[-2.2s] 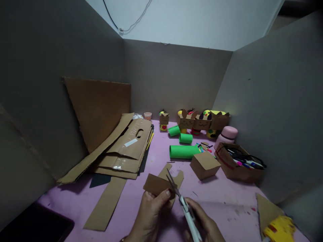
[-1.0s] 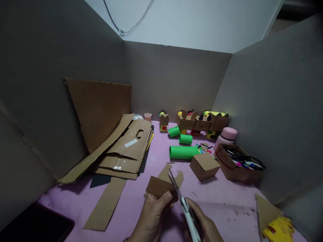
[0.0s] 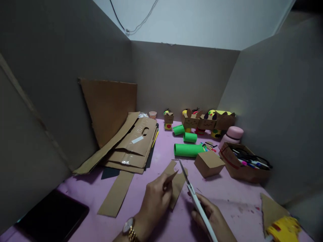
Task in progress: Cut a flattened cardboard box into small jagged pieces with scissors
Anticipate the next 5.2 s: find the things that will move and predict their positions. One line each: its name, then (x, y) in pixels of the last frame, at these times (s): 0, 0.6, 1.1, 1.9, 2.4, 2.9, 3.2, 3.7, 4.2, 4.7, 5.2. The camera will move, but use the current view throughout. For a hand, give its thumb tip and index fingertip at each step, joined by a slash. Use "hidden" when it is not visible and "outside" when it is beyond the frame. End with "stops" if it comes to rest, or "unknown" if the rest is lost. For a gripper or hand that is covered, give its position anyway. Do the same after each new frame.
white-handled scissors: (193, 193) (209, 193) (216, 191) (197, 193) (191, 198) stops
small brown cardboard piece: (170, 179) (193, 202) (193, 202) (168, 169) (171, 171) (174, 173) stops
left hand: (170, 184)/(176, 175) (181, 204)/(190, 186) (189, 207)/(190, 208) (171, 175)/(168, 179) (176, 180)/(172, 181) (179, 184)/(174, 183) (179, 183)/(174, 183) (178, 182)/(174, 181) (178, 182)/(175, 181) stops
right hand: (188, 216)/(186, 194) (198, 206)/(200, 189) (202, 199)/(207, 184) (195, 211)/(188, 192) (194, 218)/(185, 194) (193, 223)/(183, 196) (193, 223)/(183, 197) (191, 224)/(184, 196) (192, 224)/(183, 196) (194, 225)/(183, 198) (193, 225)/(183, 199)

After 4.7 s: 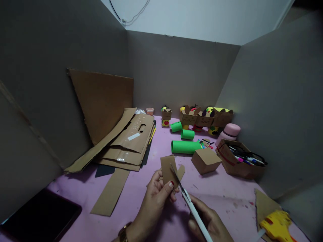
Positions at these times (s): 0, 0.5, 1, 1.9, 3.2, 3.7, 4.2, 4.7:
small brown cardboard piece: (169, 171) (169, 172) (169, 172) (172, 175) (174, 175) (172, 173) (164, 168) (156, 163)
left hand: (175, 181)/(172, 179) (175, 180)/(173, 178) (175, 180)/(174, 176) (177, 183)/(177, 182) (174, 191)/(172, 173) (173, 193)/(171, 171) unknown
right hand: (191, 224)/(180, 196) (189, 223)/(180, 197) (188, 221)/(178, 197) (190, 221)/(177, 197) (184, 216)/(181, 193) (182, 221)/(180, 193) (189, 223)/(182, 192) (196, 219)/(186, 189)

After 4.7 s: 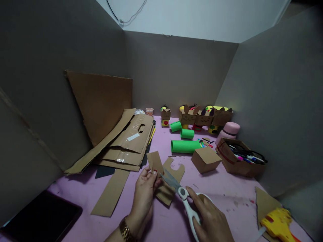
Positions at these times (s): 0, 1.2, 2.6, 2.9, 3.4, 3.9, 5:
white-handled scissors: (184, 196) (184, 196) (186, 196) (186, 196) (185, 194) (187, 194) (190, 205)
small brown cardboard piece: (155, 163) (168, 172) (171, 175) (171, 175) (171, 175) (173, 174) (168, 186)
left hand: (161, 170)/(157, 165) (172, 178)/(168, 172) (175, 181)/(173, 176) (175, 180)/(173, 175) (174, 179)/(173, 175) (169, 178)/(177, 177) (164, 182)/(175, 196)
right hand: (196, 218)/(186, 189) (188, 221)/(180, 195) (188, 218)/(180, 195) (188, 219)/(179, 197) (186, 217)/(177, 195) (190, 218)/(180, 194) outside/(183, 205)

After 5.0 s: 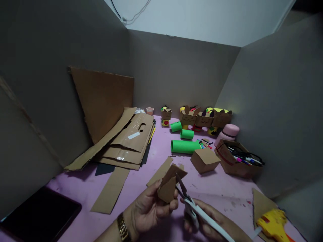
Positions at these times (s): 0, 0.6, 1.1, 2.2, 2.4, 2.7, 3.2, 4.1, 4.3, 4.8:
white-handled scissors: (190, 204) (191, 191) (184, 198) (185, 197) (185, 195) (187, 194) (186, 194) (185, 195) stops
small brown cardboard piece: (170, 184) (157, 166) (158, 164) (166, 172) (172, 178) (176, 183) (175, 182) (173, 181) (172, 179) (169, 178)
left hand: (165, 180)/(176, 194) (160, 168)/(159, 167) (162, 167)/(160, 162) (169, 175)/(164, 177) (176, 181)/(168, 183) (180, 186)/(171, 188) (180, 184)/(172, 187) (176, 179)/(174, 183) (174, 178)/(173, 178) (173, 187)/(170, 174)
right hand: (207, 240)/(183, 204) (197, 216)/(183, 194) (184, 220)/(179, 195) (195, 222)/(183, 201) (193, 218)/(182, 197) (193, 217)/(180, 196) unknown

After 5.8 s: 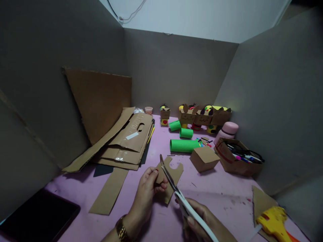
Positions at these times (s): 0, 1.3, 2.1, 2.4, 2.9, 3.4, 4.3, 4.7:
white-handled scissors: (180, 196) (183, 192) (183, 192) (183, 191) (184, 193) (183, 193) (182, 187) (187, 184)
small brown cardboard piece: (161, 173) (163, 173) (171, 181) (171, 182) (173, 184) (174, 185) (171, 183) (172, 181)
left hand: (159, 169)/(160, 175) (165, 171)/(168, 169) (172, 178)/(169, 168) (173, 181)/(171, 172) (177, 183)/(179, 184) (177, 185)/(179, 190) (174, 183)/(172, 176) (174, 181)/(176, 181)
right hand: (187, 221)/(173, 203) (189, 213)/(176, 201) (187, 209)/(177, 200) (186, 209)/(177, 202) (184, 208)/(177, 205) (184, 209)/(179, 210) (184, 202)/(177, 206) (185, 200)/(179, 190)

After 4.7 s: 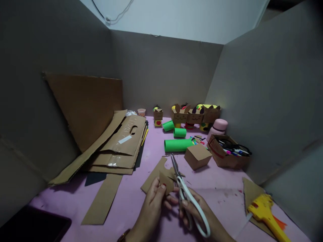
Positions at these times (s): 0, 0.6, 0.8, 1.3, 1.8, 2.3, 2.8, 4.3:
white-handled scissors: (181, 184) (186, 183) (198, 180) (227, 171) (225, 170) (223, 170) (208, 173) (178, 196)
small brown cardboard piece: (166, 183) (168, 178) (175, 173) (203, 146) (205, 146) (203, 147) (191, 183) (160, 178)
left hand: (168, 182)/(171, 182) (170, 180)/(169, 179) (178, 174)/(175, 173) (205, 148)/(203, 150) (206, 147)/(204, 148) (205, 149)/(203, 151) (197, 184)/(191, 187) (165, 181)/(162, 181)
right hand: (180, 200)/(174, 191) (186, 195)/(179, 182) (198, 184)/(189, 176) (225, 172)/(214, 168) (224, 171)/(213, 169) (224, 170)/(211, 168) (200, 183)/(199, 172) (183, 220)/(175, 187)

